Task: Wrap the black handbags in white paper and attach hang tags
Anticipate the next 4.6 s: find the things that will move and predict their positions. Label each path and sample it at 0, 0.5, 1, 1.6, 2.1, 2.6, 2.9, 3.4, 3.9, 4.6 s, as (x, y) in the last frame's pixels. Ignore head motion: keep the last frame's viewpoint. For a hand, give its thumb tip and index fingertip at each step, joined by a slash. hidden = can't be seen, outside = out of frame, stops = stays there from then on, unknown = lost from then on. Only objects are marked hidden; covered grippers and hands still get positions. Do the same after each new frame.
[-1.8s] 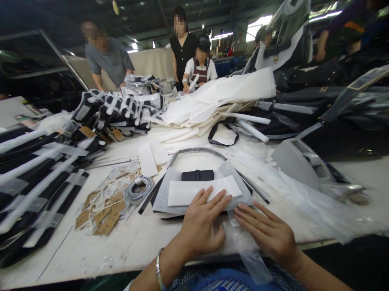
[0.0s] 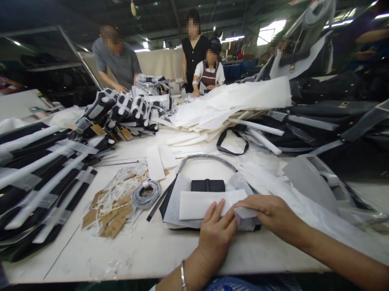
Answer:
translucent wrapping strip: (242, 206) (236, 200) (237, 196) (239, 198) (240, 199) (241, 201) (243, 202) (244, 202) (245, 201) (240, 199)
piece of clear tape: hidden hidden hidden hidden hidden hidden (344, 188) outside (380, 232) (246, 198)
left hand: (236, 224)/(240, 216) (233, 222)/(237, 214) (233, 215)/(238, 210) (234, 216)/(236, 203) (227, 216)/(235, 204) (225, 218)/(236, 205) (223, 218)/(237, 206) (225, 217)/(238, 205) (225, 217)/(238, 205) (231, 216)/(237, 205)
right hand: (261, 214)/(236, 209) (233, 195)/(234, 202) (231, 193)/(235, 195) (230, 190)/(233, 186) (231, 188)/(233, 187) (353, 187)/(355, 194) (348, 182)/(349, 193) outside (388, 240)/(378, 238) (249, 204)/(255, 206)

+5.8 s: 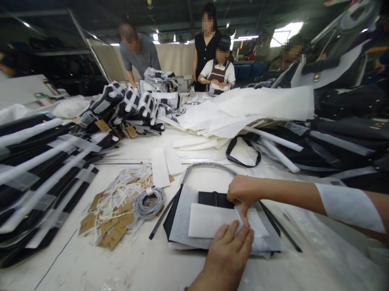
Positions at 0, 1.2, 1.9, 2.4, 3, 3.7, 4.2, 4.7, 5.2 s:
black handbag wrapped in white paper: (219, 217) (219, 217) (219, 217) (219, 217) (225, 213) (214, 201) (216, 202) (215, 197) (212, 189)
translucent wrapping strip: (250, 222) (248, 215) (247, 214) (250, 216) (256, 211) (240, 186) (242, 188) (240, 183) (233, 171)
translucent wrapping strip: hidden hidden hidden hidden hidden hidden (294, 217) (246, 269) (234, 263)
right hand: (242, 218)/(240, 204) (244, 217)/(234, 199) (232, 199)/(237, 199) (252, 248)/(248, 230) (261, 248)/(254, 232) (240, 250)/(238, 241) (284, 226)/(284, 226) (274, 244)/(275, 248) (218, 238)/(206, 212)

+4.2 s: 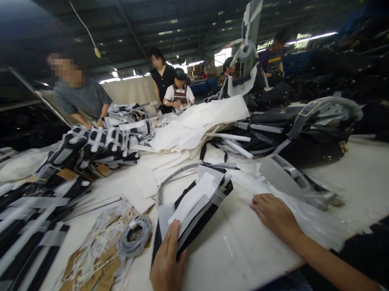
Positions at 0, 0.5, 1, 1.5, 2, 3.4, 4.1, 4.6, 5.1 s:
black handbag wrapped in white paper: (194, 207) (193, 203) (189, 197) (193, 196) (210, 213) (214, 217) (214, 217) (209, 219) (216, 212)
translucent wrapping strip: (211, 187) (209, 182) (199, 175) (207, 172) (237, 208) (236, 202) stops
translucent wrapping strip: (258, 194) (238, 258) (222, 257) (211, 247) (183, 212) (193, 244) (197, 250) (204, 247) (212, 256)
left hand: (174, 244)/(175, 223) (176, 241)/(173, 220) (172, 238)/(165, 217) (173, 234)/(173, 215) (200, 246)/(206, 232) (203, 253)/(202, 239) (195, 255)/(198, 237) (197, 253)/(202, 237) (194, 250)/(200, 231)
right hand: (254, 205)/(255, 205) (250, 224)/(254, 227) (205, 240)/(191, 221) (196, 227)/(189, 225) (190, 190)/(190, 187) (198, 243)/(183, 254) (212, 273)/(200, 277) (185, 217)/(186, 213) (228, 286)/(222, 259)

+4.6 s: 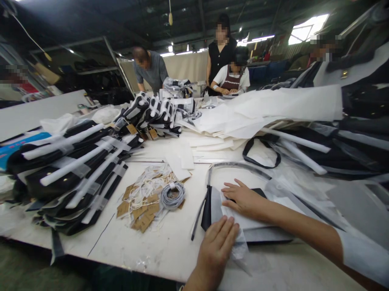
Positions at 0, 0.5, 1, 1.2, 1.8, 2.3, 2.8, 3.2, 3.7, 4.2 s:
black handbag wrapped in white paper: (250, 215) (259, 212) stops
translucent wrapping strip: (236, 236) (243, 249) (249, 278) (250, 283) (251, 288) (250, 288) outside (253, 289) stops
left hand: (229, 238)/(237, 227) (226, 233)/(237, 221) (230, 232)/(240, 218) (231, 234)/(240, 220) (233, 237)/(239, 220) (233, 237)/(241, 221) (230, 234)/(240, 222) (230, 235)/(241, 223) (244, 255)/(237, 218) (234, 238)/(241, 226)
right hand: (221, 201)/(219, 198) (258, 284)/(254, 257) (250, 288)/(251, 277) (264, 290)/outside outside/(239, 287) outside outside (269, 274)/(255, 253) (240, 234)/(242, 226) outside/(252, 284)

